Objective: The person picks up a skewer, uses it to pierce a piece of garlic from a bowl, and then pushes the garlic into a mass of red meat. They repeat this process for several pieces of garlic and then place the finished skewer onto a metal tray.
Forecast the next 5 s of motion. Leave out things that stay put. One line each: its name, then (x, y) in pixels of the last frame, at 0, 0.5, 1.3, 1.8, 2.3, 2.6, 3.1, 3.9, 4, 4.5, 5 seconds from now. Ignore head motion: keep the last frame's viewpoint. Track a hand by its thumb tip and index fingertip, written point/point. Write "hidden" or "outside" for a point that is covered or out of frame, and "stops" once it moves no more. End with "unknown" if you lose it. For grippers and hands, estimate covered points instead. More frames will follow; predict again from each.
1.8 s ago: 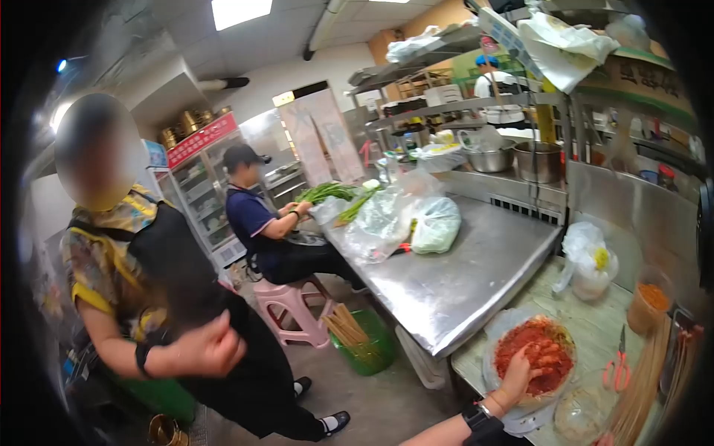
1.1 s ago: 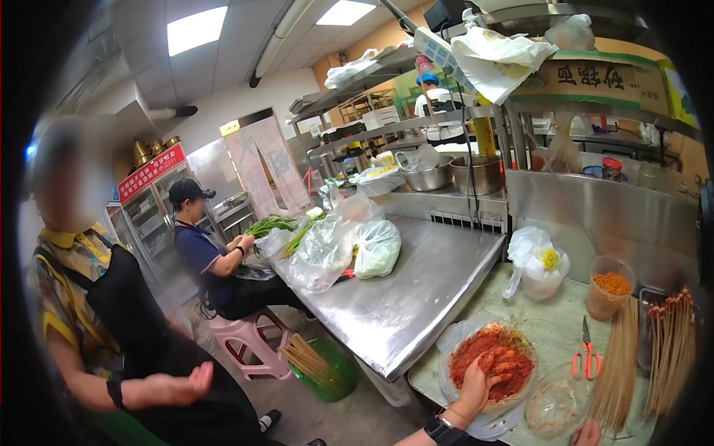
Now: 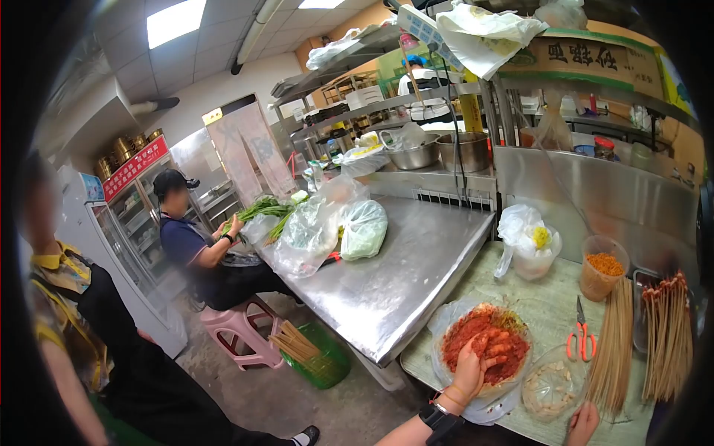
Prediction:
pair of bamboo skewers: hidden hidden hidden hidden hidden hidden hidden hidden hidden (658, 325) (629, 402)
left hand: (482, 339)/(494, 330) (483, 338)/(495, 330) (483, 340)/(494, 331) (482, 336)/(495, 333) (484, 337)/(495, 329) (488, 338)/(499, 330) (491, 338)/(501, 334) (490, 340)/(500, 333) (490, 339)/(500, 332) (489, 338)/(501, 331) (475, 345)/(479, 338)
right hand: (586, 404)/(577, 416) (587, 404)/(579, 416) (586, 400)/(579, 412) (586, 401)/(574, 414) (584, 404)/(573, 416) (602, 388)/(594, 396) (610, 341)/(616, 343) (611, 349)/(612, 357) (615, 346)/(613, 355) (641, 333)/(636, 334) (588, 383)/(582, 389)

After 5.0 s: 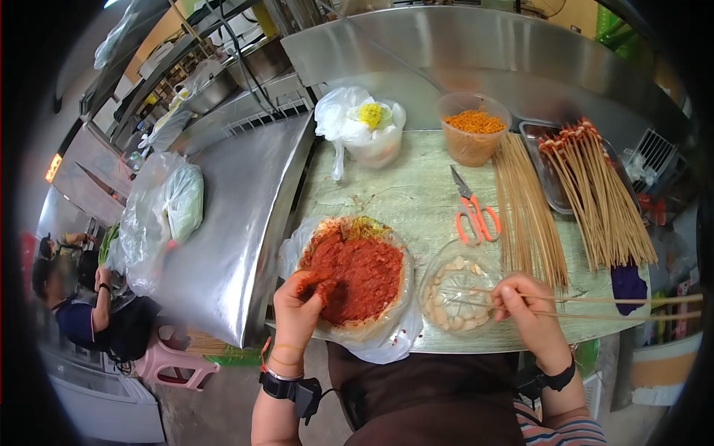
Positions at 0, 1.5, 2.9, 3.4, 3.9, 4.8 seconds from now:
pair of bamboo skewers: (580, 308) hidden (610, 253) (606, 246) (552, 228) (523, 332)
pale garlic slice: hidden hidden hidden hidden (381, 284) (355, 270)
piece of red marinated meat: (324, 288) (316, 275) (361, 280) (366, 277) (353, 281) (347, 279)
left hand: (324, 285)/(326, 276) (320, 288)/(316, 273) (369, 275)/(370, 263) (371, 278)/(373, 264) (364, 273)/(371, 261) (344, 278)/(344, 261)

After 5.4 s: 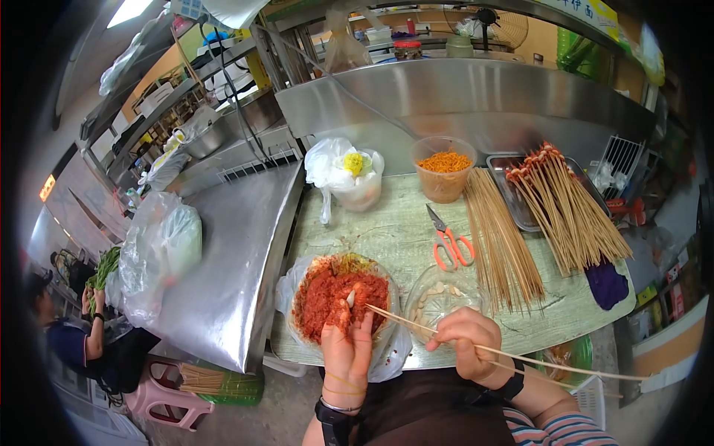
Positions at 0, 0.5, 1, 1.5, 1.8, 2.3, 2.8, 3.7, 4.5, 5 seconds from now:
pair of bamboo skewers: (502, 357) (499, 358) (492, 363) (496, 359) (472, 359) (453, 366) (556, 215) hidden hidden hidden
pair of bamboo skewers: hidden hidden hidden hidden hidden hidden hidden hidden (505, 238) (538, 294)
pale garlic slice: (350, 298) (355, 300) (352, 302) (354, 302) (346, 296) (351, 296) (501, 149) hidden hidden hidden
piece of red marinated meat: (347, 306) (353, 308) (351, 309) (354, 309) (346, 302) (349, 299) (502, 150) hidden hidden hidden
left hand: (340, 308)/(340, 291) (343, 311)/(345, 294) (344, 315)/(343, 298) (345, 316)/(348, 301) (341, 308)/(340, 294) (343, 304)/(342, 291) (330, 299)/(322, 277) (332, 301)/(328, 284) (312, 298)/(309, 281) (319, 331)/(319, 320)
right hand: (461, 338)/(441, 337) (453, 342)/(435, 338) (438, 343)/(429, 341) (438, 340)/(427, 339) (412, 332)/(404, 326) (383, 323)/(371, 307) (552, 208)/(543, 198) (494, 237)/(499, 241) (487, 268)/(488, 268) (517, 282)/(507, 297)

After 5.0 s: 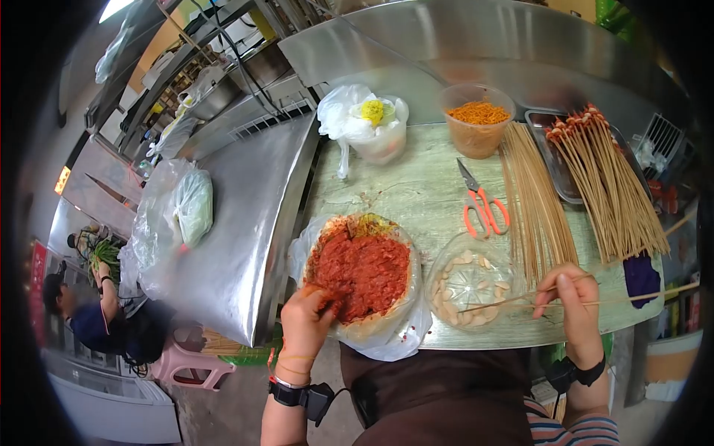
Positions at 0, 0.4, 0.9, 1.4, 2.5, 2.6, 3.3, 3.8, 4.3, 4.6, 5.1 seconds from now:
pair of bamboo skewers: (580, 294) (579, 297) (581, 300) (584, 303) (580, 310) (579, 310) (582, 309) (583, 316) (582, 315) (613, 293) (612, 269)
piece of red marinated meat: hidden hidden (304, 282) (310, 268) (310, 266) (312, 269) (309, 271) (304, 273) (311, 270) (332, 277) (360, 278)
left hand: (329, 305)/(329, 293) (349, 310)/(349, 300) (311, 281)/(316, 272) (316, 272)/(315, 259) (319, 272)/(324, 261) (316, 271)/(321, 264) (319, 272)/(321, 262) (312, 271)/(319, 263) (316, 268)/(325, 264) (343, 271)/(345, 261) (363, 271)/(363, 261)
right hand: (559, 275)/(545, 290) (580, 274)/(562, 287) (584, 276)/(566, 290) (589, 281)/(571, 296) (579, 289)/(561, 306) (578, 290)/(560, 306) (575, 287)/(558, 303) (575, 292)/(553, 307) (563, 293)/(543, 301) (573, 270)/(555, 281) (547, 272)/(536, 295)

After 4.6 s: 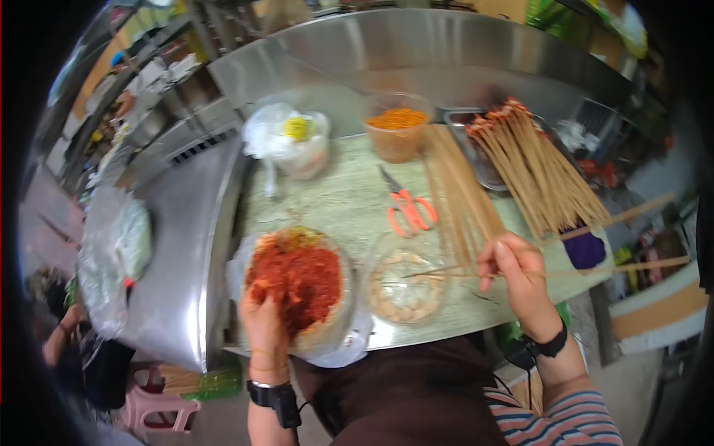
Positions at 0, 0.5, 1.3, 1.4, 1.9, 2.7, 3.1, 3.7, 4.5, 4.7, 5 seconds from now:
pair of bamboo skewers: (547, 258) (538, 234) (522, 240) (524, 243) (524, 247) (443, 317) (455, 316) (417, 343) (418, 368) (413, 372) (388, 334)
pale garlic slice: hidden hidden (389, 284) (389, 284) (389, 280) (299, 271) (293, 271) (284, 270) (286, 269) (291, 270) hidden
piece of red marinated meat: (268, 290) (294, 287) (302, 285) (302, 286) (298, 285) (298, 281) (295, 278) (288, 274) (290, 273) (294, 274) (288, 275)
left hand: (277, 283)/(278, 273) (296, 280)/(295, 270) (307, 278)/(306, 267) (307, 278)/(306, 266) (301, 280)/(304, 268) (306, 280)/(301, 263) (283, 283)/(284, 264) (285, 282)/(285, 266) (287, 284)/(278, 268) (287, 285)/(281, 271) (277, 285)/(278, 266)
right hand: (498, 244)/(483, 258) (469, 248)/(465, 273) (453, 248)/(445, 268) (453, 249)/(444, 268) (464, 247)/(448, 265) (372, 306)/(362, 299) (391, 297)/(377, 296) (358, 321)/(351, 312) (340, 324)/(329, 314) (331, 321)/(320, 311) (344, 315)/(334, 303)

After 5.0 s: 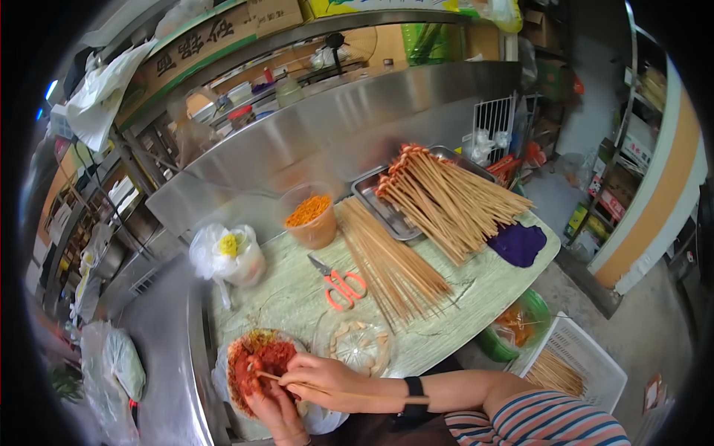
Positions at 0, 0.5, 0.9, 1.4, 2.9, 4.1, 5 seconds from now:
pair of bamboo skewers: (340, 392) (422, 206) hidden hidden hidden hidden hidden
piece of red marinated meat: (253, 369) (365, 162) hidden hidden hidden hidden hidden
left hand: (251, 379)/(247, 364) (256, 377)/(242, 363) (268, 374)/(242, 357) (262, 375)/(245, 361) (252, 391)/(242, 381) (255, 386)/(249, 375) (257, 381)/(253, 371)
right hand: (300, 387)/(290, 380) (414, 195)/(404, 189) (405, 195)/(398, 197) (387, 259)/(392, 258) (388, 319)/(383, 318) (400, 315)/(395, 315) (385, 327)/(381, 325)

